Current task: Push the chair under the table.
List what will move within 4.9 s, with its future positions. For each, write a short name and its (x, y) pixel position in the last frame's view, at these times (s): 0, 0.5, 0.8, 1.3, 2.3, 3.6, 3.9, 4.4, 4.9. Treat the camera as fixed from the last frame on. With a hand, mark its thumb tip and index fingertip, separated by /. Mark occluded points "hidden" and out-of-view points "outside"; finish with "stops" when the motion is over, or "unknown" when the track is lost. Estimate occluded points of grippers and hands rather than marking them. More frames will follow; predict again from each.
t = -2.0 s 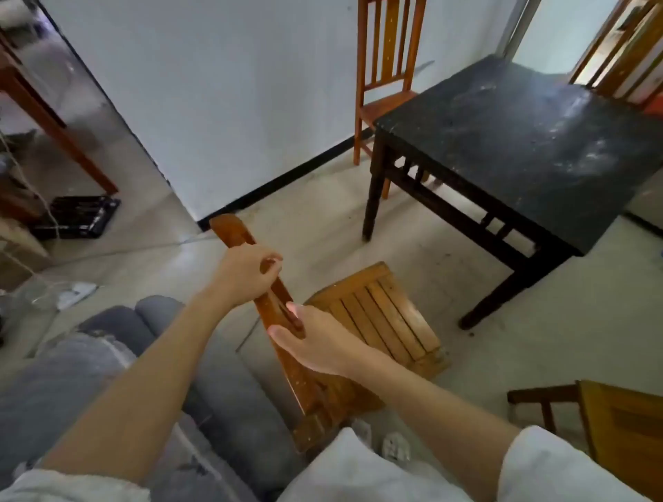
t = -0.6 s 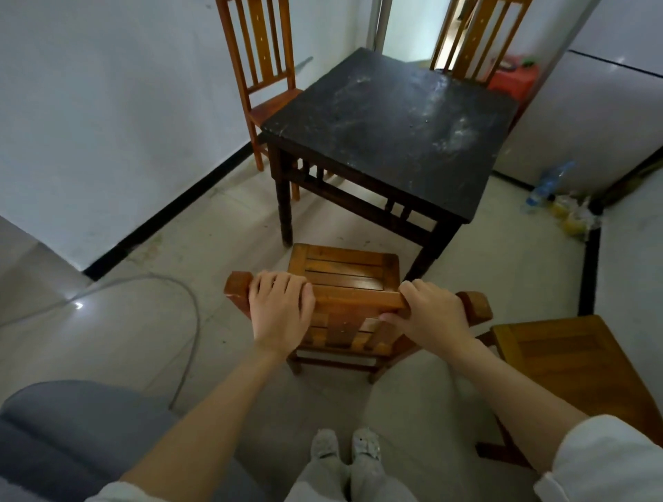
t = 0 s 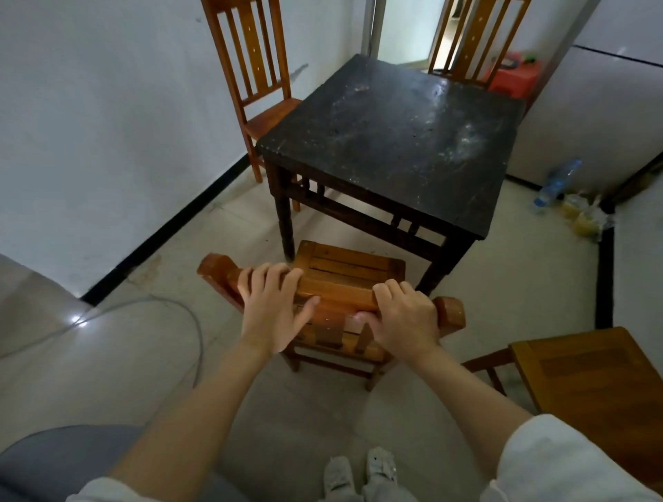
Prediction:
wooden chair with slatted seat: (337, 311) (336, 255) (324, 234) (293, 242) (292, 224) (318, 201) (312, 205) (309, 207) (310, 246)
left hand: (314, 292)/(297, 279) (319, 225)/(303, 216) (312, 200)/(296, 193) (277, 221)/(276, 206) (280, 203)/(274, 185) (311, 177)/(308, 160) (307, 178)/(305, 165) (316, 180)/(316, 164) (533, 185)/(532, 171)
right hand: (356, 312)/(378, 299) (355, 243)/(375, 230) (344, 215)/(363, 207) (317, 235)/(336, 231) (317, 215)/(331, 202) (350, 197)/(363, 184) (346, 204)/(356, 190) (348, 191)/(356, 173) (562, 242)/(550, 241)

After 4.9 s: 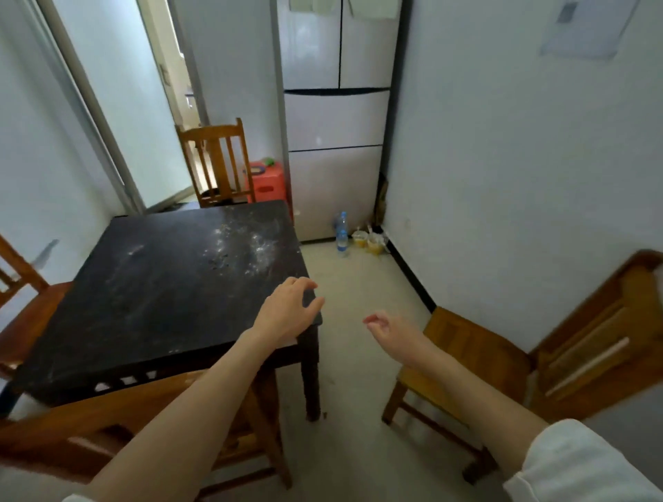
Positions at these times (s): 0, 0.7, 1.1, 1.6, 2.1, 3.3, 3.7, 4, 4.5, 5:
wooden chair with gray-capped post: (523, 373) (523, 373) (512, 398) (474, 374) (414, 343) (372, 306) (374, 301) (370, 292) (343, 297) (337, 300)
left hand: (323, 296)/(316, 281) (621, 292)/(606, 286) outside/(637, 302) (616, 324)/(599, 296) (488, 286)/(479, 271) (409, 242)/(397, 235) (426, 225)/(411, 227) (420, 217)/(412, 218) (398, 212)/(387, 214) (389, 197)/(379, 203)
right hand: (367, 320)/(361, 320) outside outside/(658, 275) (608, 311)/(611, 293) (509, 281)/(507, 265) (427, 249)/(431, 231) (431, 233)/(430, 218) (425, 222)/(421, 209) (395, 211)/(384, 202) (388, 203)/(379, 194)

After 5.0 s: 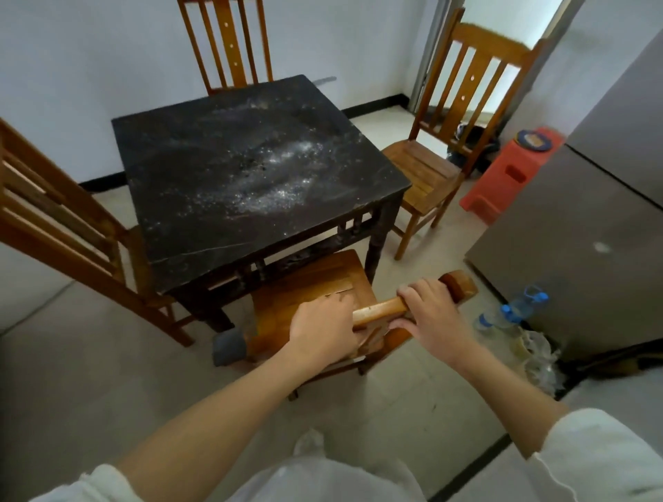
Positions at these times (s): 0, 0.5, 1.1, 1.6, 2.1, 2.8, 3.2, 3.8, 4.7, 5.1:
wooden chair with gray-capped post: (331, 326) (343, 319) (346, 304) (345, 299) (351, 296) (349, 303) (371, 288) stops
wooden chair with slatted seat: (440, 160) (440, 160) (440, 160) (440, 160) (440, 160) (440, 160) (440, 160) (440, 160) (445, 138) (438, 141)
left hand: (373, 320)/(352, 304) (376, 307)/(347, 296) (367, 289)/(346, 273) (368, 282)/(347, 267) (382, 268)/(354, 256) (380, 280)/(357, 274) (379, 225)/(361, 207) (480, 103)/(468, 100) (472, 57)/(465, 60) (464, 48)/(454, 52)
right hand: (392, 328)/(398, 300) (401, 300)/(400, 277) (408, 274)/(405, 249) (406, 264)/(403, 240) (406, 257)/(400, 233) (406, 251)/(398, 233) (414, 203)/(404, 199) (514, 108)/(505, 108) (511, 38)/(510, 34) (491, 42)/(494, 46)

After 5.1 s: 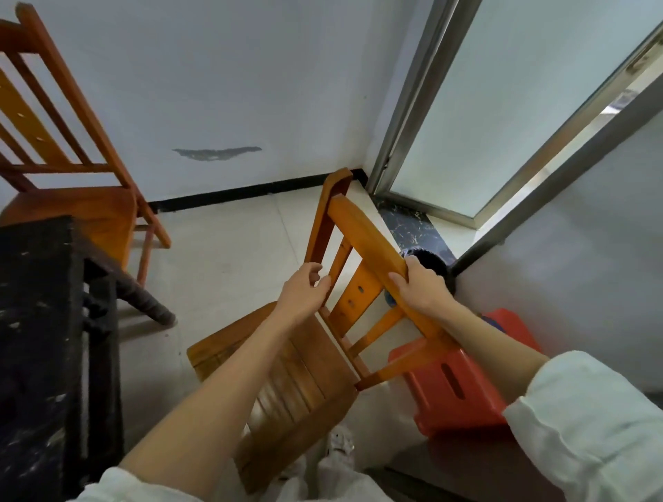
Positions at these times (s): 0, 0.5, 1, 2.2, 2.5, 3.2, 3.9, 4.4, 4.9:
wooden chair with slatted seat: (326, 336) (286, 344) (284, 348) (254, 360) (262, 359) (233, 359) (203, 354) (200, 355) (197, 366)
left hand: (331, 272)/(321, 261) (316, 245)/(266, 215) (282, 236)/(270, 234) (281, 287)/(301, 298) (312, 271)/(316, 292) (276, 275)/(264, 313) (217, 269)/(203, 308) (209, 269)/(196, 310) (249, 285)/(205, 285)
right hand: (388, 269)/(400, 269) (316, 283)/(319, 301) (301, 226)/(292, 221) (301, 257)/(271, 253) (311, 254)/(286, 241) (279, 268)/(260, 252) (215, 265)/(194, 249) (206, 268)/(181, 254) (228, 241)/(195, 235)

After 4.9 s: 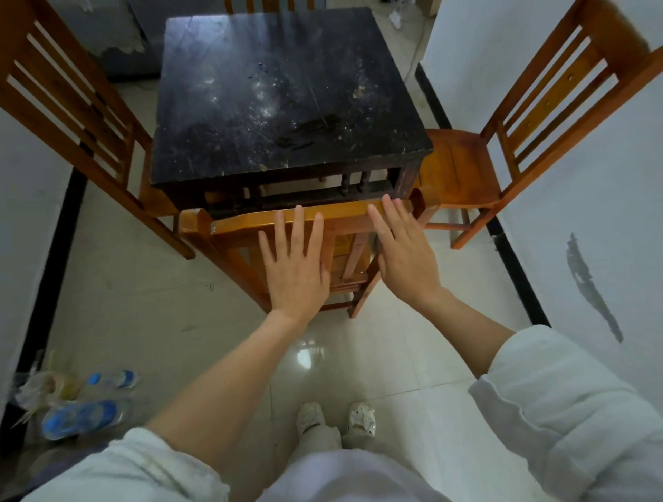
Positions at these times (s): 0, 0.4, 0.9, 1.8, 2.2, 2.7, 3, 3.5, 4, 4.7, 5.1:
wooden chair with slatted seat: (316, 259) (316, 248) (331, 236) stops
reddish wooden chair: (492, 160) (492, 160) (492, 160) (492, 160) (492, 160) (502, 138) (495, 125) (481, 94) (500, 75) (516, 47) (528, 19)
left hand: (325, 260)/(314, 211) (332, 249)/(321, 193) (361, 300)/(355, 257) (594, 173)/(582, 167) (611, 81)/(598, 79) (660, 36)/(611, 25) (616, 37)/(590, 17) (577, 30)/(550, 18) (572, 27)/(555, 27) (528, 30)/(503, 51) (559, 2)/(533, 30)
right hand: (376, 241)/(371, 203) (383, 232)/(373, 187) (414, 296)/(403, 270) (626, 189)/(610, 184) outside/(662, 66) (628, 75)/(620, 74) (596, 76)/(583, 74) (574, 50)/(561, 43) outside/(539, 16) (524, 30)/(517, 38) (554, 7)/(536, 33)

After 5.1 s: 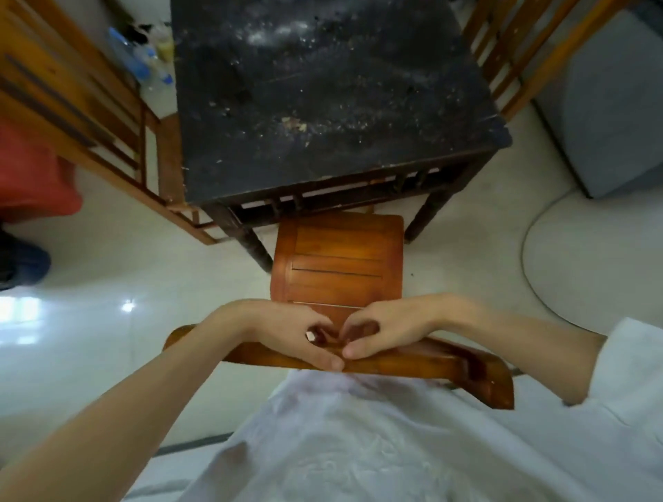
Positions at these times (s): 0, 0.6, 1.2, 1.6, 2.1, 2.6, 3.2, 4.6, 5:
reddish wooden chair: (337, 311) (332, 319) (358, 280) (386, 268) (398, 252) (388, 249) (375, 251) (383, 250) (383, 250)
left hand: (349, 365)/(346, 341) (325, 345)/(320, 343) (381, 304)/(365, 297) (386, 291)/(371, 287) (418, 266)/(385, 259) (400, 259)/(374, 247) (379, 264)/(348, 252) (401, 255)/(369, 237) (401, 255)/(377, 247)
right hand: (336, 351)/(331, 341) (353, 359)/(357, 335) (401, 309)/(409, 288) (403, 296)/(407, 270) (421, 277)/(434, 250) (401, 268)/(411, 242) (385, 267)/(386, 238) (403, 257)/(401, 229) (400, 237)/(397, 243)

